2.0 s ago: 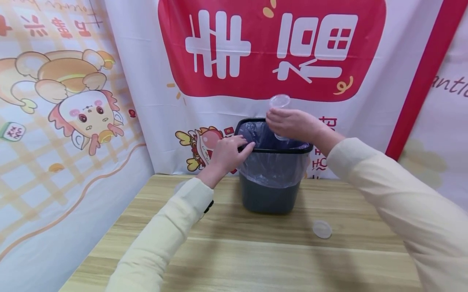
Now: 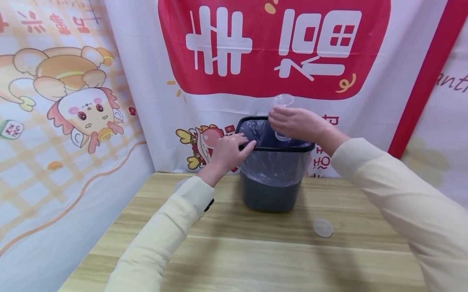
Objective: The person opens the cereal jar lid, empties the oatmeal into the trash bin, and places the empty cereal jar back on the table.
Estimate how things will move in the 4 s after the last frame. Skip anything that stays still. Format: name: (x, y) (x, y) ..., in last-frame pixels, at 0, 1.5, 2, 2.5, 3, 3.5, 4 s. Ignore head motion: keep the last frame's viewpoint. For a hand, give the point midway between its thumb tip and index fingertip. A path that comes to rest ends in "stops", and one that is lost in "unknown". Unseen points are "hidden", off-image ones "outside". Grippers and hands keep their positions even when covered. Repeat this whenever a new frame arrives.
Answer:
small clear plastic jar: (283, 118) (300, 114) (310, 116) (323, 124) (330, 140) (335, 157) (336, 171)
right hand: (282, 116) (302, 113) (312, 121) (320, 131) (324, 144) (328, 162) (329, 174)

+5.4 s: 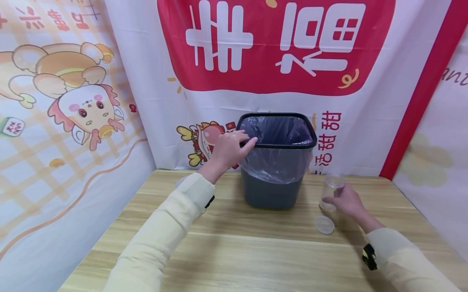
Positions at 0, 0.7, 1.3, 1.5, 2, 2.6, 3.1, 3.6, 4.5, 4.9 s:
left hand: (250, 139) (250, 139) (250, 139) (250, 138) (233, 131) (197, 152) (178, 172) (178, 188) (188, 192) (190, 192)
right hand: (323, 192) (325, 192) (327, 194) (327, 195) (330, 195) (336, 198) (338, 203) (331, 208) (309, 217) (305, 219)

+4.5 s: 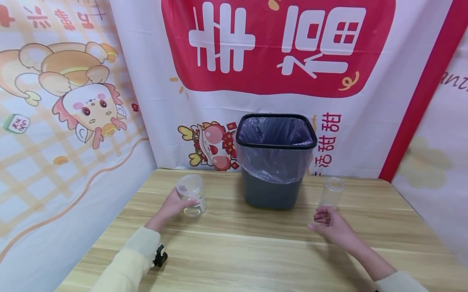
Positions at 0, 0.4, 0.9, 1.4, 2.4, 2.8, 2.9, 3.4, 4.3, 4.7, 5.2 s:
large clear jar with oatmeal: (192, 197) (194, 198) (203, 203) (224, 211) (256, 230) (261, 231) (262, 233) (264, 238) (262, 248) (263, 244) (263, 235)
large translucent round jar lid: (190, 182) (192, 183) (203, 186) (227, 193) (264, 210) (270, 213) (272, 215) (276, 220) (274, 225) (271, 222) (270, 217)
left hand: (189, 191) (191, 191) (199, 196) (221, 202) (254, 219) (261, 222) (262, 224) (266, 229) (263, 236) (261, 231) (262, 225)
right hand: (308, 217) (305, 219) (299, 218) (292, 215) (274, 215) (271, 217) (270, 216) (269, 218) (267, 225) (270, 221) (269, 219)

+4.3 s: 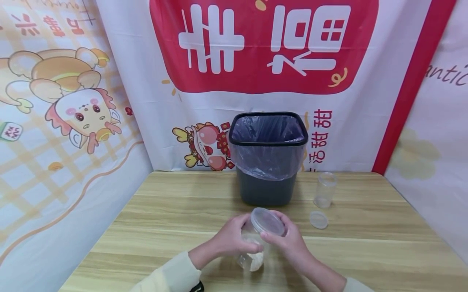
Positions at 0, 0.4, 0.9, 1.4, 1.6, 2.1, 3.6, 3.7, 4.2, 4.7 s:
large clear jar with oatmeal: (256, 243) (256, 239) (257, 231) (258, 232) (257, 234) (255, 242) (260, 231) (260, 232) (257, 240) (258, 227)
large translucent round jar lid: (268, 221) (265, 218) (264, 213) (266, 215) (265, 215) (264, 221) (267, 213) (267, 214) (265, 217) (265, 210)
left hand: (258, 232) (256, 228) (257, 222) (258, 225) (257, 224) (255, 231) (261, 223) (260, 224) (258, 229) (258, 220)

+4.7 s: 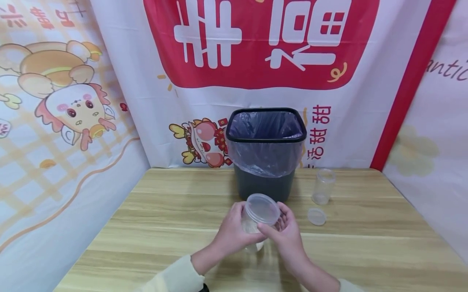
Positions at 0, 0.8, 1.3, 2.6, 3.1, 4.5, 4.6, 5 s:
large clear jar with oatmeal: (256, 225) (254, 232) (253, 240) (255, 229) (253, 238) (255, 230) (255, 231) (253, 237)
large translucent round jar lid: (263, 208) (261, 212) (262, 219) (261, 213) (261, 218) stops
left hand: (256, 218) (255, 223) (254, 229) (254, 222) (253, 227) stops
right hand: (264, 212) (260, 214) (261, 219) (258, 213) (258, 220) stops

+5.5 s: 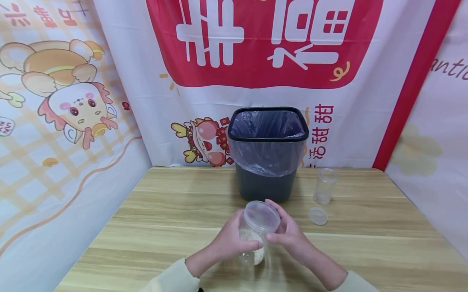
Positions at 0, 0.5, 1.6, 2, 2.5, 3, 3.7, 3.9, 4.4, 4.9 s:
large translucent round jar lid: (262, 216) (261, 212) (260, 219) (259, 215) (263, 217) (263, 217) (263, 211) (266, 209) (280, 199) (304, 195)
right hand: (261, 216) (260, 215) (257, 220) (259, 215) (258, 216) (259, 215) (261, 211) (264, 208) (279, 198) (299, 195)

